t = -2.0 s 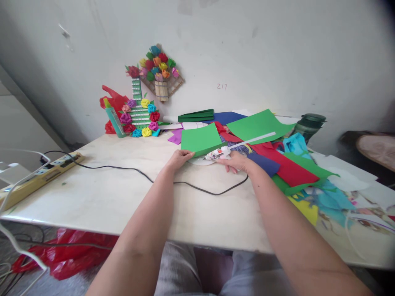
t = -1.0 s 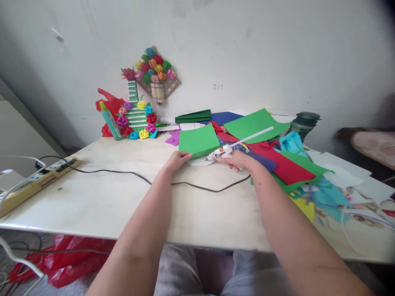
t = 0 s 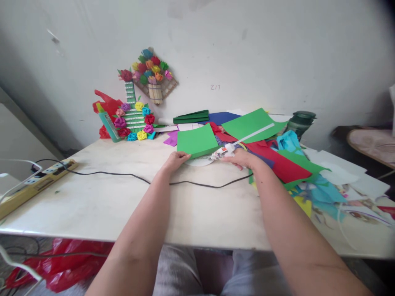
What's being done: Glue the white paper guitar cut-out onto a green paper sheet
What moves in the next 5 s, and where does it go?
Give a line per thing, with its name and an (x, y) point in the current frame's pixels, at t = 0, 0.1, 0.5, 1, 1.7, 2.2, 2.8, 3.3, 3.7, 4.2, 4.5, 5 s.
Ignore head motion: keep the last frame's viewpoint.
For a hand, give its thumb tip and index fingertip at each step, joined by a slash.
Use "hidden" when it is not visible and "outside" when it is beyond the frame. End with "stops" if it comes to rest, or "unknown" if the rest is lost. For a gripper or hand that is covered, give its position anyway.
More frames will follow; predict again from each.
white hot glue gun: (225, 150) (225, 150) (220, 150) (206, 153) (204, 153) (207, 153) (222, 143) (228, 137) (224, 140) (221, 143) stops
left hand: (192, 156)/(188, 162) (192, 156)/(188, 162) (191, 155)/(187, 161) (189, 154)/(188, 158) (189, 154)/(188, 158) (189, 153)/(188, 158) (191, 155)/(187, 161) (193, 158)/(191, 163) (194, 161)/(195, 160) (195, 166)/(195, 164) (194, 164)/(195, 164) (193, 165)/(199, 158)
right hand: (221, 160)/(232, 162) (222, 160)/(232, 162) (216, 159)/(224, 164) (201, 161)/(207, 163) (199, 162)/(205, 164) (203, 162)/(207, 162) (219, 153)/(223, 158) (221, 145)/(221, 147) (217, 145)/(216, 146) (212, 149)/(213, 149) stops

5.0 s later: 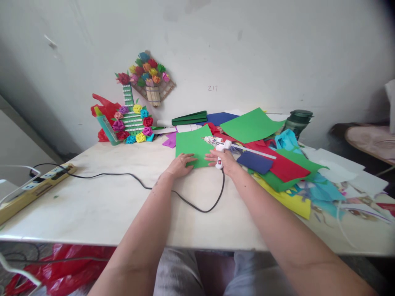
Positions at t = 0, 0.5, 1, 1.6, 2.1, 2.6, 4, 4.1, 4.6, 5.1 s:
white hot glue gun: (218, 145) (222, 144) (230, 140) (236, 138) (237, 137) (237, 137) (228, 140) (232, 138) stops
left hand: (192, 166)/(198, 159) (198, 167)/(199, 164) (203, 171)/(202, 159) (205, 172)/(205, 157) (207, 173)/(207, 162) (201, 173)/(197, 157) (194, 162)/(190, 150) (201, 173)/(198, 157) (203, 176)/(197, 158) (192, 159)/(183, 149)
right hand: (210, 151)/(211, 151) (213, 149)/(214, 149) (222, 144)/(221, 147) (231, 143)/(229, 144) (232, 143)/(230, 144) (232, 143)/(230, 144) (224, 142)/(220, 147) (227, 141)/(224, 145) stops

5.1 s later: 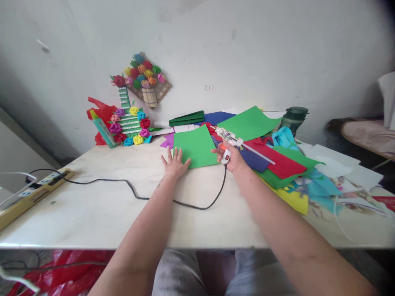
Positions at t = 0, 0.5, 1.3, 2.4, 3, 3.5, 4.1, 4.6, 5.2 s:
white hot glue gun: (228, 138) (228, 138) (227, 139) (225, 142) (222, 143) (223, 141) (221, 143) (222, 143) (214, 145)
left hand: (190, 159)/(181, 150) (190, 160)/(179, 151) (194, 162)/(181, 150) (186, 159)/(183, 153) (181, 159)/(183, 154) (201, 171)/(204, 165) (190, 161)/(184, 165) (189, 155)/(187, 161) (180, 146)/(181, 145)
right hand: (224, 141)/(221, 146) (223, 142)/(221, 146) (221, 142)/(220, 147) (218, 144)/(217, 148) (215, 145)/(214, 149) (216, 144)/(216, 146) (215, 145)/(214, 148) (215, 145)/(214, 148) (207, 146)/(204, 150)

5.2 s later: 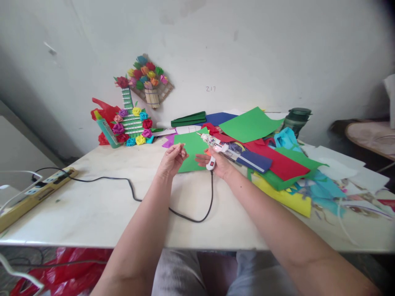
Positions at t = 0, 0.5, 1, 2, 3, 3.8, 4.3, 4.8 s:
white hot glue gun: (215, 146) (213, 146) (226, 139) (215, 144) (232, 135) (239, 137) (234, 141) (232, 143)
left hand: (182, 146)/(183, 146) (179, 146)/(181, 149) (201, 161)/(200, 167) (200, 153)/(201, 162) (192, 149)/(195, 159) (203, 164)/(200, 155) (196, 162)/(193, 153) (205, 167)/(200, 156)
right hand: (209, 147)/(206, 151) (208, 146)/(205, 152) (222, 138)/(218, 144) (203, 153)/(206, 149) (218, 144)/(223, 142) (233, 146)/(236, 145) (228, 151)/(231, 149) (226, 152)/(229, 149)

